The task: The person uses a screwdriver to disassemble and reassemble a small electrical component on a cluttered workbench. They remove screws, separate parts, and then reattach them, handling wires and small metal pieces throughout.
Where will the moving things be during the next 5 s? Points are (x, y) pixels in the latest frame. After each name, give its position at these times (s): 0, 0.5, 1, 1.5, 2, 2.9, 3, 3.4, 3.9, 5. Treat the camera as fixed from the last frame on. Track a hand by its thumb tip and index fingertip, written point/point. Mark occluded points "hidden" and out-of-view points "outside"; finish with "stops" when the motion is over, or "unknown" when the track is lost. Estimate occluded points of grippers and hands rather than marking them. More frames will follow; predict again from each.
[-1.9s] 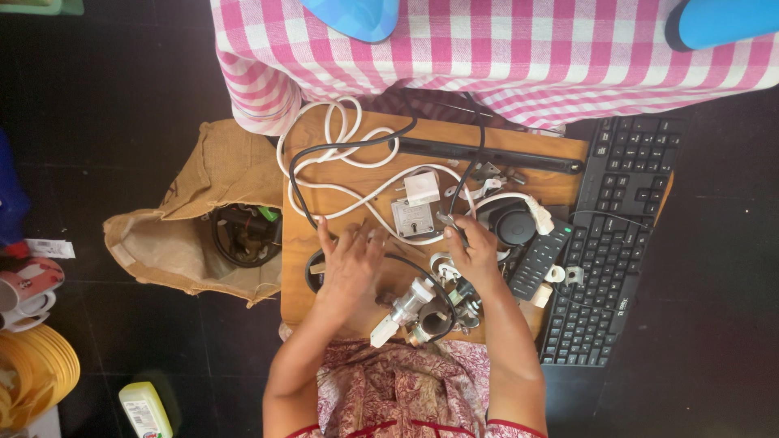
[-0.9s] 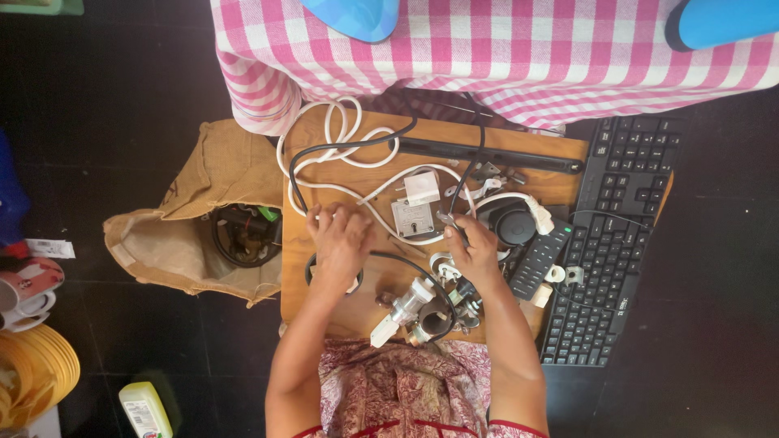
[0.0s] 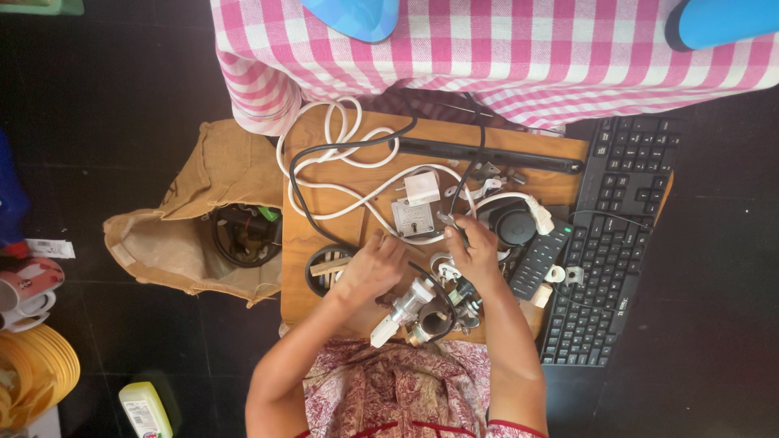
small screwdriver: (448, 223) (448, 223) (449, 223) (448, 222) (448, 222) (449, 223) (449, 223) (448, 223) (426, 248) (454, 239)
small brownish metal component: (386, 299) (386, 299) (386, 299) (386, 299) (386, 299) hidden hidden hidden (409, 245) (410, 221)
short wooden stick: (364, 226) (364, 226) (365, 222) hidden hidden (340, 258) (340, 258) hidden hidden hidden
left hand: (394, 264)/(396, 253) (324, 283)/(329, 270) (361, 230)/(356, 228) (363, 265)/(353, 260) (394, 265)/(404, 251) (393, 307)/(404, 287) (383, 303)/(399, 280) (375, 245)/(380, 224) (403, 254)/(411, 248) (413, 234)/(413, 209)
right hand: (444, 224)/(450, 214) (443, 222)/(448, 211) (444, 222)/(449, 210) (445, 225)/(450, 214) (445, 223)/(449, 211) (446, 226)/(451, 214) (446, 226)/(451, 215) (443, 223)/(448, 212) (421, 250)/(423, 223) (438, 237)/(436, 218)

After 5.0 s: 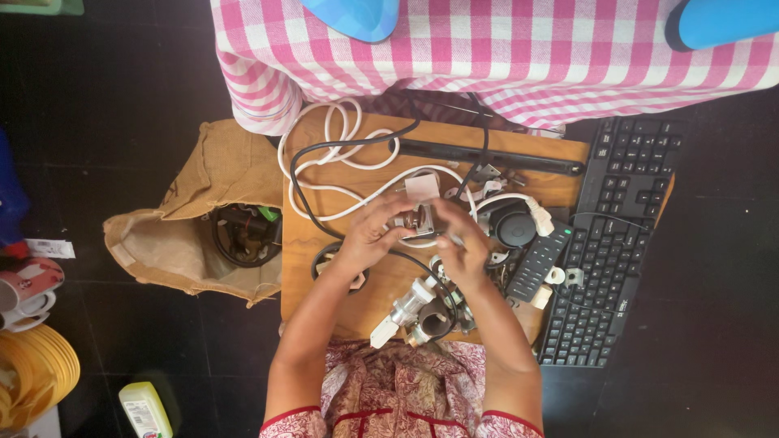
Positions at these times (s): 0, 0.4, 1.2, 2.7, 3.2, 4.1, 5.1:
small screwdriver: (453, 238) (449, 232) (437, 212) (417, 223) (413, 221) (418, 222) (423, 217)
small brownish metal component: (409, 220) (409, 225) (387, 216) (401, 213) (397, 202) (403, 212) (407, 201)
left hand: (412, 233)/(411, 209) (415, 237)/(416, 213) (401, 226)/(392, 204) (387, 220)/(395, 196) (394, 210)/(389, 187) (394, 222)/(397, 200) (394, 223)/(412, 203)
right hand: (436, 236)/(435, 217) (437, 242)/(431, 223) (444, 231)/(443, 208) (417, 231)/(423, 215) (424, 233)/(426, 218) (419, 229)/(425, 215) (430, 229)/(432, 216)

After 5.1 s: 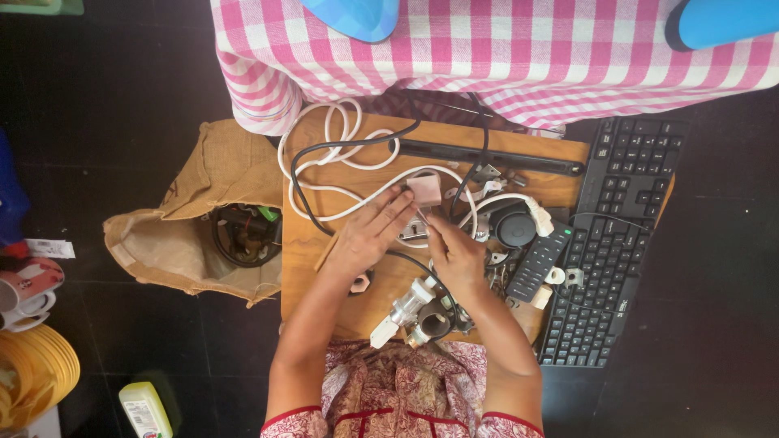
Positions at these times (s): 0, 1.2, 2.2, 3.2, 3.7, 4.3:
small screwdriver: (422, 217) (431, 227) hidden (443, 258) (472, 207) (481, 203)
small brownish metal component: (407, 201) (418, 219) (376, 204) (403, 230) hidden hidden
short wooden stick: (326, 252) (326, 252) (326, 252) (326, 252) (326, 252) (334, 236)
left hand: (393, 223)/(412, 202) (399, 233)/(421, 210) (373, 217)/(366, 191) (405, 243)/(409, 216) (271, 223)/(274, 209) (325, 213)/(320, 208)
right hand: (430, 229)/(431, 216) (436, 234)/(436, 221) (414, 237)/(414, 225) (431, 258)/(421, 241) (464, 214)/(463, 210) (467, 194)/(465, 189)

